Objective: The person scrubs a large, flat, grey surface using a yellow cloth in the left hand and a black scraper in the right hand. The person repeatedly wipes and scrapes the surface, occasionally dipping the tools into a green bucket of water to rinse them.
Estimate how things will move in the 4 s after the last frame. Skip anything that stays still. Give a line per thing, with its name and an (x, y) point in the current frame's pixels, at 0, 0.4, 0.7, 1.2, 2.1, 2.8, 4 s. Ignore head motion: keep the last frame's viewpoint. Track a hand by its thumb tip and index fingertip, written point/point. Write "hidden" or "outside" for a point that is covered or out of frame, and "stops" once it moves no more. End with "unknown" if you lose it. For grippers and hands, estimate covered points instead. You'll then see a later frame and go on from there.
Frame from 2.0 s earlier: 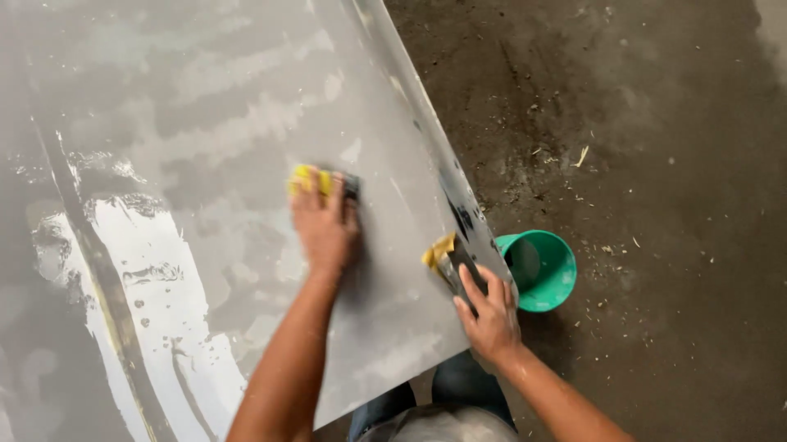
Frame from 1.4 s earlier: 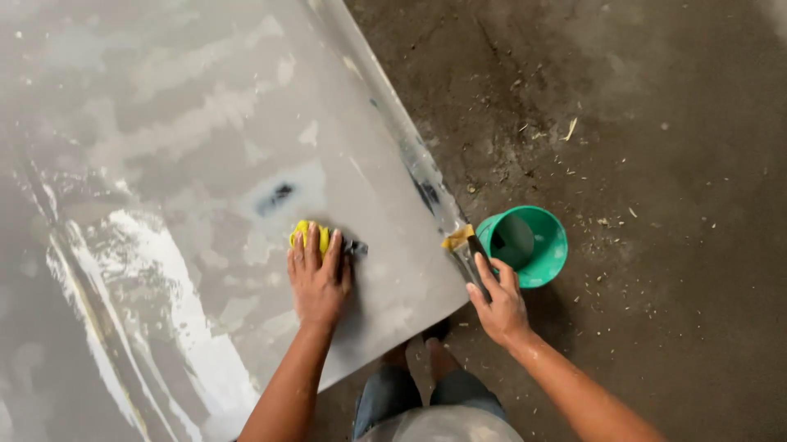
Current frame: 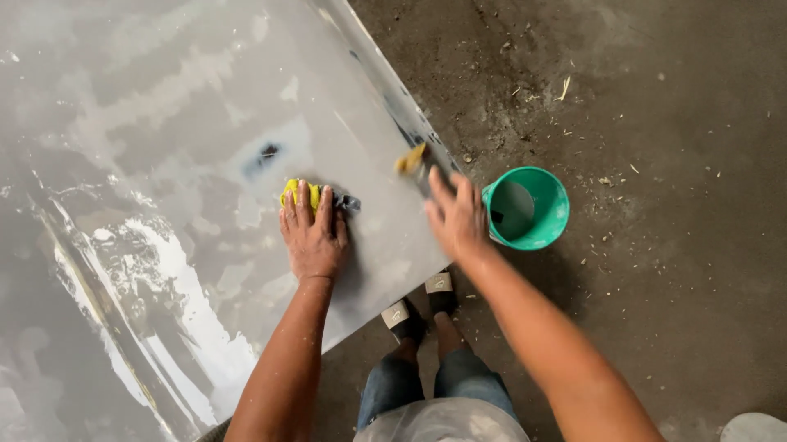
yellow and grey cloth: (314, 198) (315, 198) (316, 200) (316, 201) (313, 207) (223, 151) (216, 165)
black scraper block with yellow tip: (427, 174) (403, 284) (431, 153) (411, 197) (385, 128) (327, 46) (298, 96)
left hand: (338, 216)/(327, 187) (340, 217)/(329, 189) (342, 219)/(330, 190) (343, 221)/(332, 193) (342, 226)/(328, 196) (252, 159)/(229, 130) (247, 170)/(226, 146)
right hand: (427, 207)/(433, 169) (411, 311)/(404, 278) (423, 181)/(432, 144) (416, 227)/(415, 190) (387, 161)/(390, 120) (340, 85)/(329, 37) (322, 128)/(296, 88)

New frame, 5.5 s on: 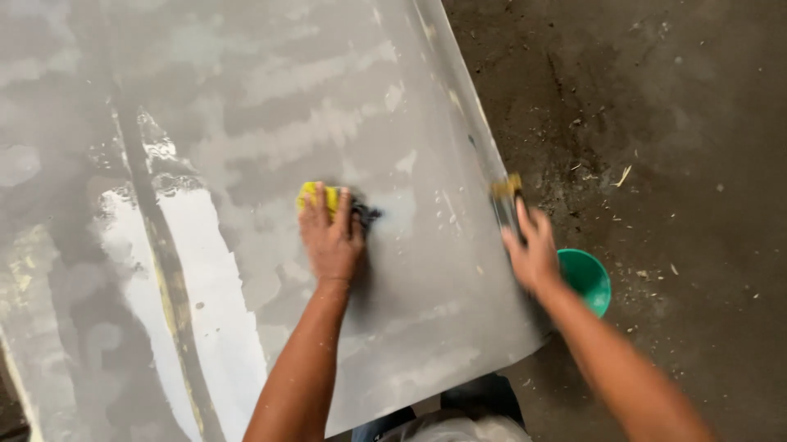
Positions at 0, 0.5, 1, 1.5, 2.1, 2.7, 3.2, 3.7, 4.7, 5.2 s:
yellow and grey cloth: (332, 203) (349, 304) (433, 280) (293, 358) (356, 327) (224, 315) (228, 315) (264, 286) (285, 260) (286, 263)
black scraper block with yellow tip: (512, 210) (405, 296) (483, 248) (509, 251) (514, 263) (293, 402) (414, 294) (474, 201) (374, 348) (410, 223)
left hand: (355, 216)/(344, 189) (360, 336)/(367, 303) (449, 312)/(460, 281) (323, 377)/(317, 350) (359, 361)/(378, 329) (242, 330)/(233, 303) (249, 328)/(239, 303) (288, 305)/(280, 275) (307, 280)/(301, 250) (317, 282)/(303, 253)
right hand: (504, 235)/(521, 201) (406, 332)/(405, 301) (471, 275)/(492, 242) (496, 278)/(517, 248) (494, 286)/(518, 260) (302, 428)/(286, 409) (405, 325)/(421, 292) (456, 227)/(475, 197) (372, 384)/(372, 353) (404, 257)/(416, 221)

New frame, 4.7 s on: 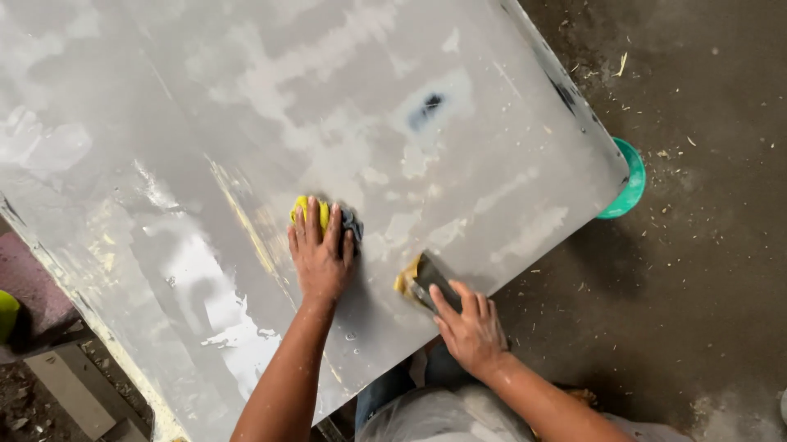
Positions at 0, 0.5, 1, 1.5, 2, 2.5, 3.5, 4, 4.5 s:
yellow and grey cloth: (321, 217) (324, 218) (327, 219) (329, 221) (334, 177) (341, 145) stops
black scraper block with yellow tip: (432, 285) (440, 151) (441, 153) (436, 275) (445, 180) (493, 59) (473, 250) (456, 79) (456, 113)
left hand: (348, 233)/(336, 204) (359, 232)/(338, 205) (363, 233)/(344, 207) (362, 233)/(342, 206) (370, 195)/(351, 165) (377, 163)/(359, 131) stops
right hand: (438, 321)/(433, 287) (440, 189)/(447, 147) (442, 183)/(447, 144) (447, 308)/(440, 276) (454, 214)/(450, 177) (483, 101)/(494, 59) (476, 283)/(478, 250) (456, 119)/(459, 73) (459, 151)/(462, 109)

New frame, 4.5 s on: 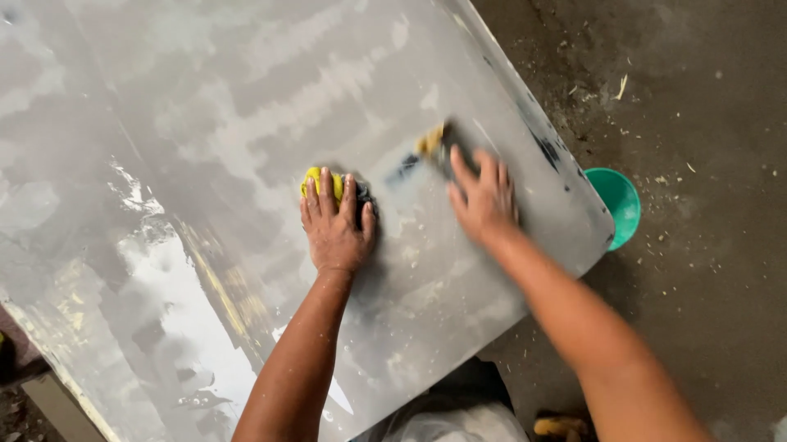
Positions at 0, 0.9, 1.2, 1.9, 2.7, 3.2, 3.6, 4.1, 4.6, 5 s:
yellow and grey cloth: (331, 188) (334, 192) (337, 193) (339, 196) (341, 199) (335, 199) (297, 210) (276, 225) (283, 218) (283, 220)
black scraper block with yellow tip: (448, 153) (444, 107) (492, 265) (461, 216) (469, 235) (375, 38) (440, 263) (311, 66) (351, 167) (332, 151)
left hand: (367, 207)/(350, 176) (370, 213)/(351, 183) (371, 212)/(353, 182) (374, 217)/(358, 187) (375, 218)/(358, 189) (370, 219)/(353, 189) (327, 222)/(308, 197) (306, 232)/(288, 209) (313, 228)/(295, 205) (315, 230)/(297, 204)
right hand: (451, 192)/(454, 151) (450, 147)/(447, 106) (494, 294)/(494, 259) (467, 251)/(465, 213) (477, 270)/(474, 233) (386, 82)/(379, 36) (454, 291)/(440, 256) (331, 104)/(311, 60) (369, 197)/(351, 160) (353, 186)/(335, 144)

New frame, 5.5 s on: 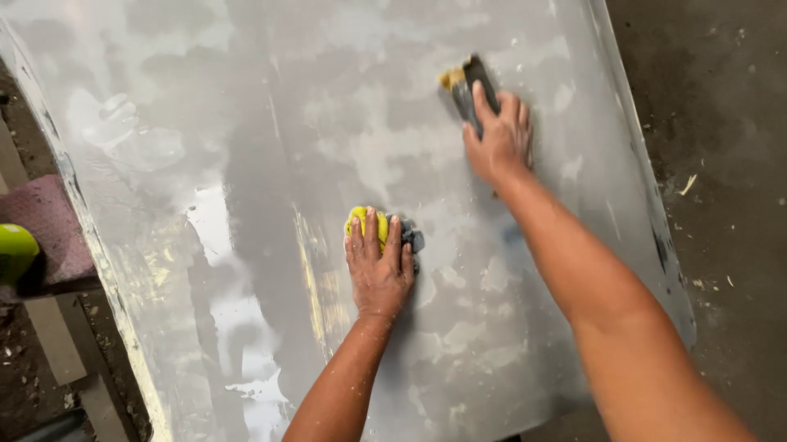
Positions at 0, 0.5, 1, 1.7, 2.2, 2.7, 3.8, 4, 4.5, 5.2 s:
yellow and grey cloth: (378, 228) (378, 231) (375, 233) (407, 286) (406, 283) (405, 277) (376, 312) (377, 314) (378, 312) (382, 305)
black scraper block with yellow tip: (472, 93) (462, 256) (417, 145) (394, 155) (459, 104) (489, 340) (467, 319) (467, 345) (463, 359) (472, 355)
left hand: (406, 247)/(396, 217) (406, 250)/(396, 220) (400, 253)/(392, 222) (418, 318)/(432, 291) (425, 318)/(430, 286) (419, 313)/(423, 277) (386, 341)/(391, 309) (385, 341)/(392, 310) (389, 338)/(393, 307) (395, 333)/(397, 302)
right hand: (469, 130)/(480, 83) (468, 294)/(466, 256) (429, 188)/(420, 141) (406, 193)/(395, 149) (456, 141)/(464, 96) (500, 369)/(500, 337) (470, 335)/(482, 323) (472, 357)/(479, 356) (472, 374)/(472, 369) (466, 381)/(485, 351)

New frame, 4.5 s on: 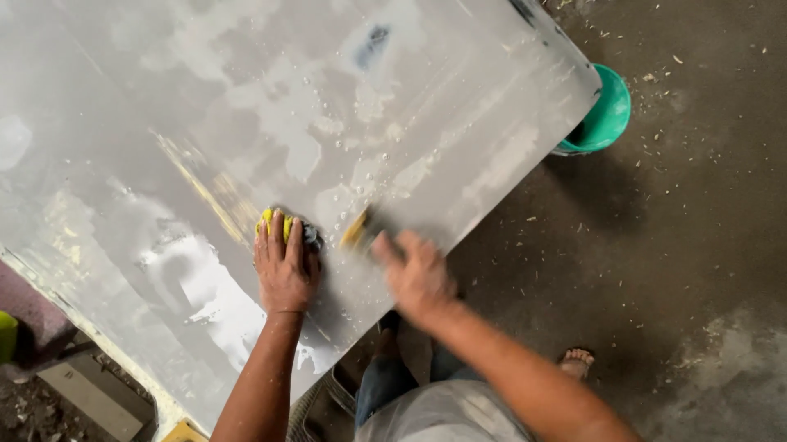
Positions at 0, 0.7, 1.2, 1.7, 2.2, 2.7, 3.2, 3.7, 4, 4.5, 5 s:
yellow and grey cloth: (284, 228) (284, 220) (282, 220) (282, 218) (282, 219) (331, 181) (356, 170) stops
black scraper block with yellow tip: (374, 237) (400, 240) (417, 119) (438, 62) (400, 164) (395, 229) (439, 163) (471, 45) (437, 230) (465, 135) (488, 60)
left hand: (309, 252)/(296, 218) (312, 244)/(296, 211) (310, 247)/(294, 210) (310, 248)/(294, 209) (309, 245)/(293, 209) (358, 208)/(343, 170) (384, 197)/(375, 160) stops
right hand: (376, 242)/(396, 249) (407, 268)/(407, 229) (412, 161)/(423, 111) (424, 97)/(440, 51) (399, 202)/(403, 157) (397, 264)/(392, 227) (435, 201)/(446, 159) (461, 92)/(474, 41) (442, 263)/(443, 225) (464, 173)/(472, 128) (481, 100)/(490, 54)

